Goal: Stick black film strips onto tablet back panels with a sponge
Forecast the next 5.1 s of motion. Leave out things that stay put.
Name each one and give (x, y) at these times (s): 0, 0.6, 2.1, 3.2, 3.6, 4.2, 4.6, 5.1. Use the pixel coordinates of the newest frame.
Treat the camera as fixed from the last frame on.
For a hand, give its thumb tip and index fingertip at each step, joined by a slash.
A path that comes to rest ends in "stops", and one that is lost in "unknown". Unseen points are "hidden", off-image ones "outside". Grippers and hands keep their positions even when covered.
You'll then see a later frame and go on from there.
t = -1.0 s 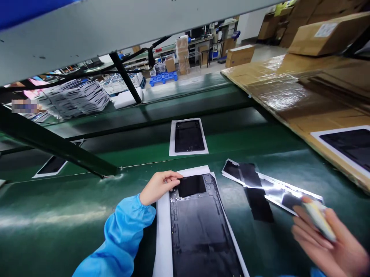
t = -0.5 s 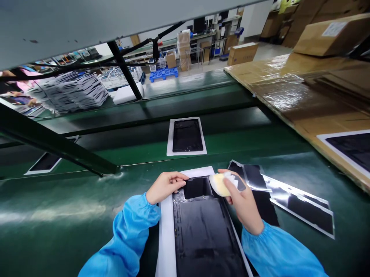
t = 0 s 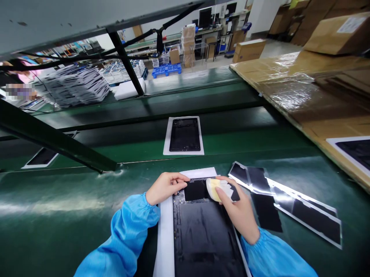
yellow and white sponge: (220, 190) (219, 190) (217, 190) (217, 191) (217, 190) (217, 190) (212, 185) (214, 193)
left hand: (186, 184)/(189, 181) (186, 185)/(190, 182) (186, 187)/(189, 182) (186, 187)/(189, 183) (187, 186)/(187, 172) (184, 204)/(190, 195) stops
right hand: (218, 186)/(216, 179) (218, 187)/(216, 180) (216, 189)/(213, 182) (217, 190)/(214, 183) (216, 190)/(214, 183) (215, 187)/(213, 181) (210, 182)/(206, 177) (217, 189)/(213, 184)

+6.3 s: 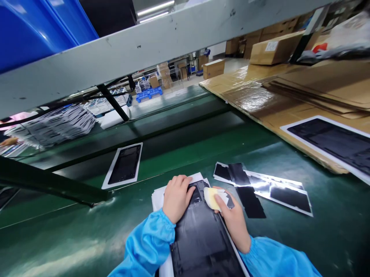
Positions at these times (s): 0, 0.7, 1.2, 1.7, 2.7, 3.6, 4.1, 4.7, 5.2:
yellow and white sponge: (216, 199) (218, 213) (207, 227) (216, 215) (264, 203) (242, 194) (232, 193) (219, 241) (245, 251)
black tablet back panel on white sheet: (199, 234) (197, 231) (193, 229) (201, 224) (235, 210) (222, 131) (214, 134) (206, 137) (206, 137)
black tablet back panel on white sheet: hidden hidden hidden hidden (230, 212) (230, 212) (230, 212) (201, 235) (197, 252)
black film piece: (195, 195) (188, 196) (186, 200) (192, 191) (226, 174) (231, 107) hidden hidden hidden
left hand: (191, 186)/(192, 179) (182, 182)/(184, 184) (181, 186)/(181, 189) (174, 180)/(168, 163) (194, 189)/(201, 182) (220, 124)/(219, 121) unknown
right hand: (214, 193)/(213, 190) (219, 202)/(210, 198) (207, 218)/(201, 217) (218, 206)/(209, 206) (268, 192)/(250, 188) (248, 192)/(239, 188) (234, 190)/(226, 189) (222, 226)/(211, 211) (252, 242)/(241, 238)

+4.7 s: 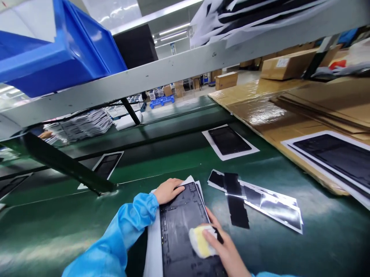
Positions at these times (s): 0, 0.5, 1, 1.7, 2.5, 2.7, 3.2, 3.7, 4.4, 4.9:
yellow and white sponge: (202, 240) (226, 254) outside (235, 268) (208, 231) (200, 229) (212, 194) (200, 189) (190, 200) (189, 201)
black tablet back panel on white sheet: (186, 231) (183, 246) stops
black film piece: hidden (246, 218) (246, 218) (254, 229) (174, 201) (155, 205) (147, 187) (157, 185) (152, 185) (152, 186)
clear backing strip with black film: (236, 200) (236, 200) (234, 219) (236, 216) (222, 207) stops
left hand: (185, 187)/(187, 184) (210, 203)/(215, 192) (234, 237)/(237, 216) (243, 233)/(248, 229) (180, 208)/(192, 201) (174, 206)/(179, 199) (162, 188)/(165, 190) (165, 191)/(169, 189) (166, 197)/(170, 197) (166, 198)/(170, 196)
right hand: (206, 226)/(200, 213) (232, 245)/(225, 243) (270, 276)/(261, 268) (229, 257)/(227, 254) (202, 222)/(200, 225) (196, 223)/(193, 230) (209, 185)/(209, 188) (196, 184)/(198, 187) (190, 196)/(190, 192) (188, 197)/(189, 193)

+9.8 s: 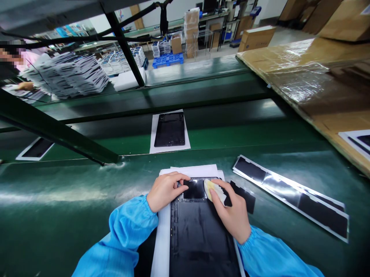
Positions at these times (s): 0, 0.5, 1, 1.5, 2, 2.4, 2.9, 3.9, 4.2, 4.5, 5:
yellow and white sponge: (214, 191) (215, 191) (214, 192) (214, 192) (214, 192) (214, 191) (209, 192) (232, 189) (225, 188) (226, 186) (229, 187)
black tablet back panel on white sheet: (201, 229) (201, 229) (201, 229) (201, 229) (201, 229) (201, 229) (201, 229) (201, 229) (201, 229) (206, 218) (204, 222)
black film piece: (195, 189) (195, 188) (196, 189) (195, 189) (197, 190) (203, 190) (203, 190) (203, 190) (203, 190) (206, 190) (206, 192)
left hand: (184, 187)/(190, 181) (185, 183)/(190, 180) (185, 182)/(190, 180) (184, 183)/(189, 180) (189, 193)/(188, 184) (184, 209)/(188, 199) (183, 208)/(188, 199) (214, 214)/(214, 195) (206, 178)/(203, 175) (203, 179)/(200, 176) (201, 177)/(199, 178)
right hand: (214, 189)/(212, 183) (214, 189)/(212, 183) (214, 189)/(211, 183) (213, 190)/(211, 183) (213, 188)/(210, 183) (214, 188)/(211, 182) (208, 189)/(204, 184) (232, 184)/(232, 179) (225, 183)/(223, 180) (225, 182)/(223, 178) (227, 183)/(224, 175)

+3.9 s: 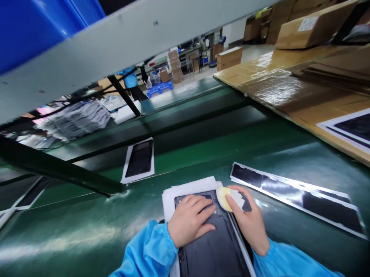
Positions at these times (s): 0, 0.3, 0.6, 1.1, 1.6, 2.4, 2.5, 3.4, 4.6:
yellow and white sponge: (230, 199) (226, 199) (227, 198) (229, 197) (232, 197) (238, 205) (242, 204) (223, 238) (271, 205)
black tablet back panel on white sheet: (208, 242) (208, 242) (204, 233) (203, 238) (197, 236) (195, 245) (196, 246) (193, 268) (267, 247)
black film piece: (205, 200) (205, 200) (203, 204) (203, 206) (196, 203) (194, 211) (195, 211) (190, 217) (260, 177)
left hand: (219, 230)/(216, 209) (206, 193)/(202, 190) (204, 194)/(200, 191) (201, 192)/(200, 193) (197, 186)/(197, 190) (194, 188)/(195, 192) (195, 188)/(195, 192) (186, 186)/(187, 184) (203, 199)/(203, 181)
right hand: (228, 194)/(229, 189) (225, 195)/(223, 192) (224, 194)/(223, 190) (225, 194)/(223, 186) (229, 192)/(224, 185) (238, 196)/(230, 193) (244, 195)/(234, 193) (222, 231)/(216, 228) (275, 200)/(260, 185)

